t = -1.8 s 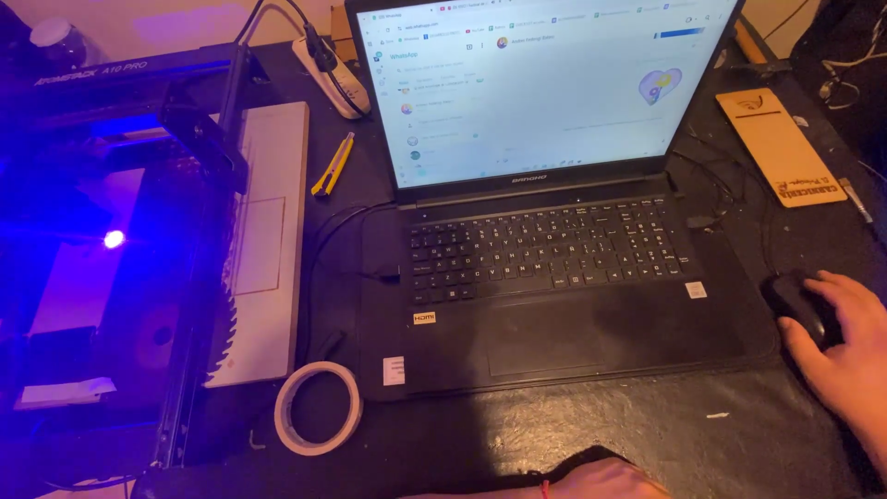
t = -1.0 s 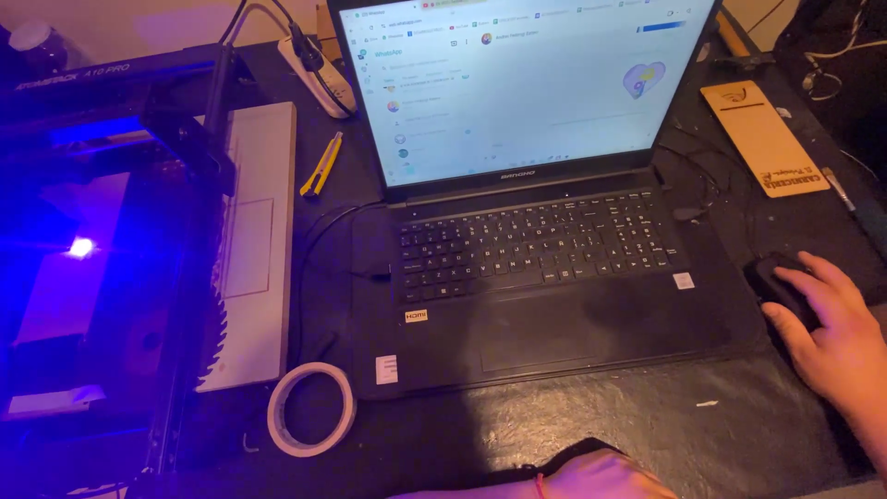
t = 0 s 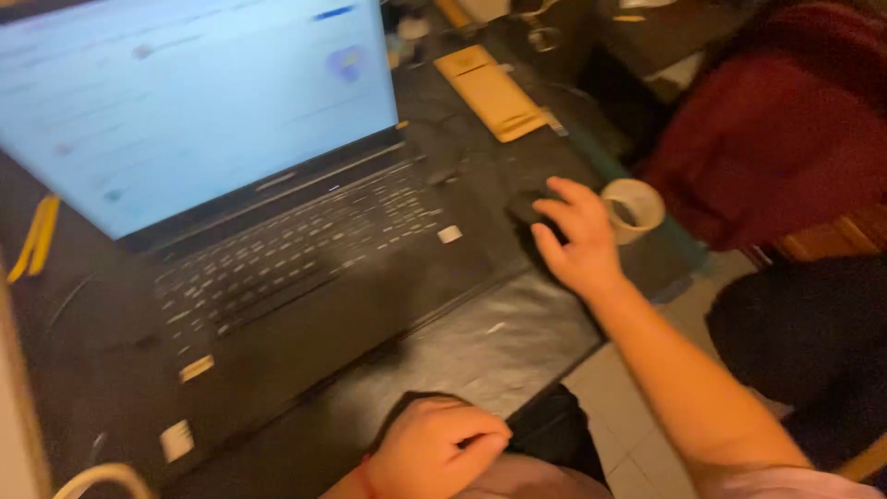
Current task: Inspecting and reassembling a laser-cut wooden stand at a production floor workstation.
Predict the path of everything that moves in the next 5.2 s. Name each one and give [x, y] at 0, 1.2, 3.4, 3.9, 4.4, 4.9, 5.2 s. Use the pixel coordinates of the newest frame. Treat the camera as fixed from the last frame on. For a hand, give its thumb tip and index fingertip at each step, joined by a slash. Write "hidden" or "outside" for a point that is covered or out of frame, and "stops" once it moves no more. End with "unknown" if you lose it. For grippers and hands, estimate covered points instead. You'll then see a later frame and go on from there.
wooden stand panel engraved 'Carnicería El Príncipe': [491, 93] [491, 93] [479, 88] [479, 84] [492, 70] [585, 242] [558, 381]
wooden stand panel with dog engraving: hidden hidden hidden hidden hidden [570, 241] [547, 369]
left hand: [502, 433]/[503, 446] [484, 417]/[484, 416] unknown
right hand: [540, 225]/[541, 207] [693, 257]/[696, 229] [466, 99]/[492, 74] [467, 99]/[491, 61] [483, 80]/[501, 50] [656, 241]/[551, 230] [660, 419]/[574, 372]

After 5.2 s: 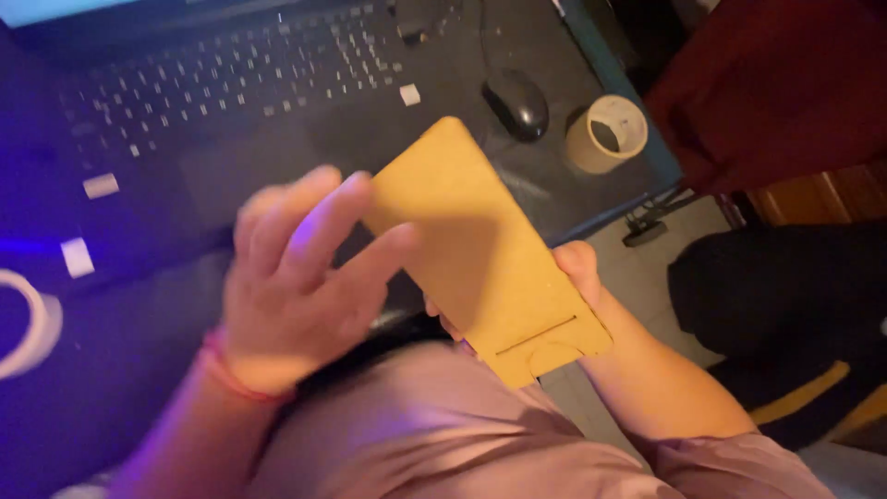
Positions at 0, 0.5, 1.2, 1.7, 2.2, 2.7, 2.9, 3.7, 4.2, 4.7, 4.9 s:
wooden stand panel engraved 'Carnicería El Príncipe': [485, 255] [474, 294] [332, 482] [224, 415] [337, 380] [347, 390] [328, 393] [318, 443] [310, 479] outside outside
wooden stand panel with dog engraving: [482, 252] [480, 275] [415, 372] [292, 335] [185, 385] [225, 354] stops
left hand: [381, 254]/[415, 230] [388, 361]/[486, 296] [376, 433]/[328, 238] [167, 440]/[271, 263] outside/[71, 316] [162, 412]/[62, 398] [131, 446]/[72, 425] outside outside outside outside/[294, 470]
right hand: [574, 290]/[505, 251] [548, 299]/[519, 263] [441, 428]/[409, 351] [337, 421]/[318, 321] [465, 343]/[375, 286] [415, 363]/[380, 326] [397, 351]/[366, 274] unknown

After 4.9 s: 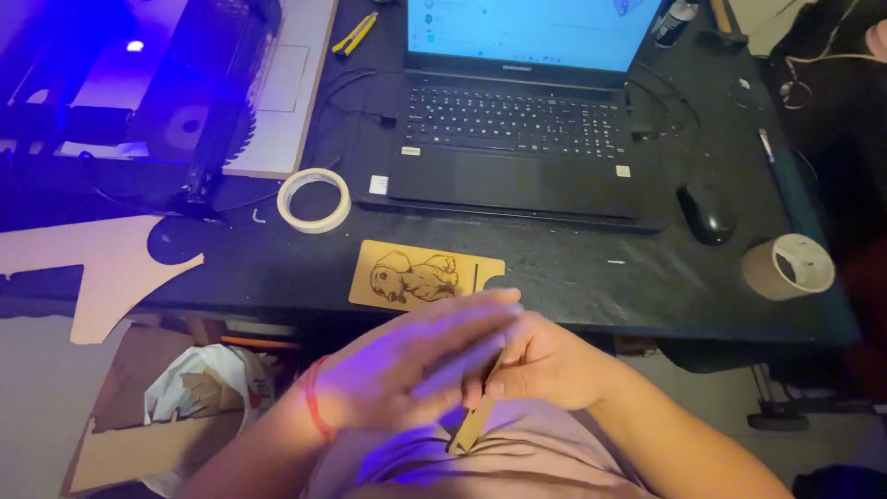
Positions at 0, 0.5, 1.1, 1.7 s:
wooden stand panel engraved 'Carnicería El Príncipe': [482, 399] [371, 292] [420, 281] [435, 281]
small wooden support piece engraved 'Mamá Te Amo': hidden [546, 445] [492, 428] [495, 433]
left hand: [478, 377]/[516, 325] [305, 277]/[429, 257] [341, 290]/[472, 249] [349, 297]/[492, 251]
right hand: [485, 392]/[466, 397] [617, 452]/[599, 444] [546, 462]/[542, 449] [561, 465]/[548, 458]

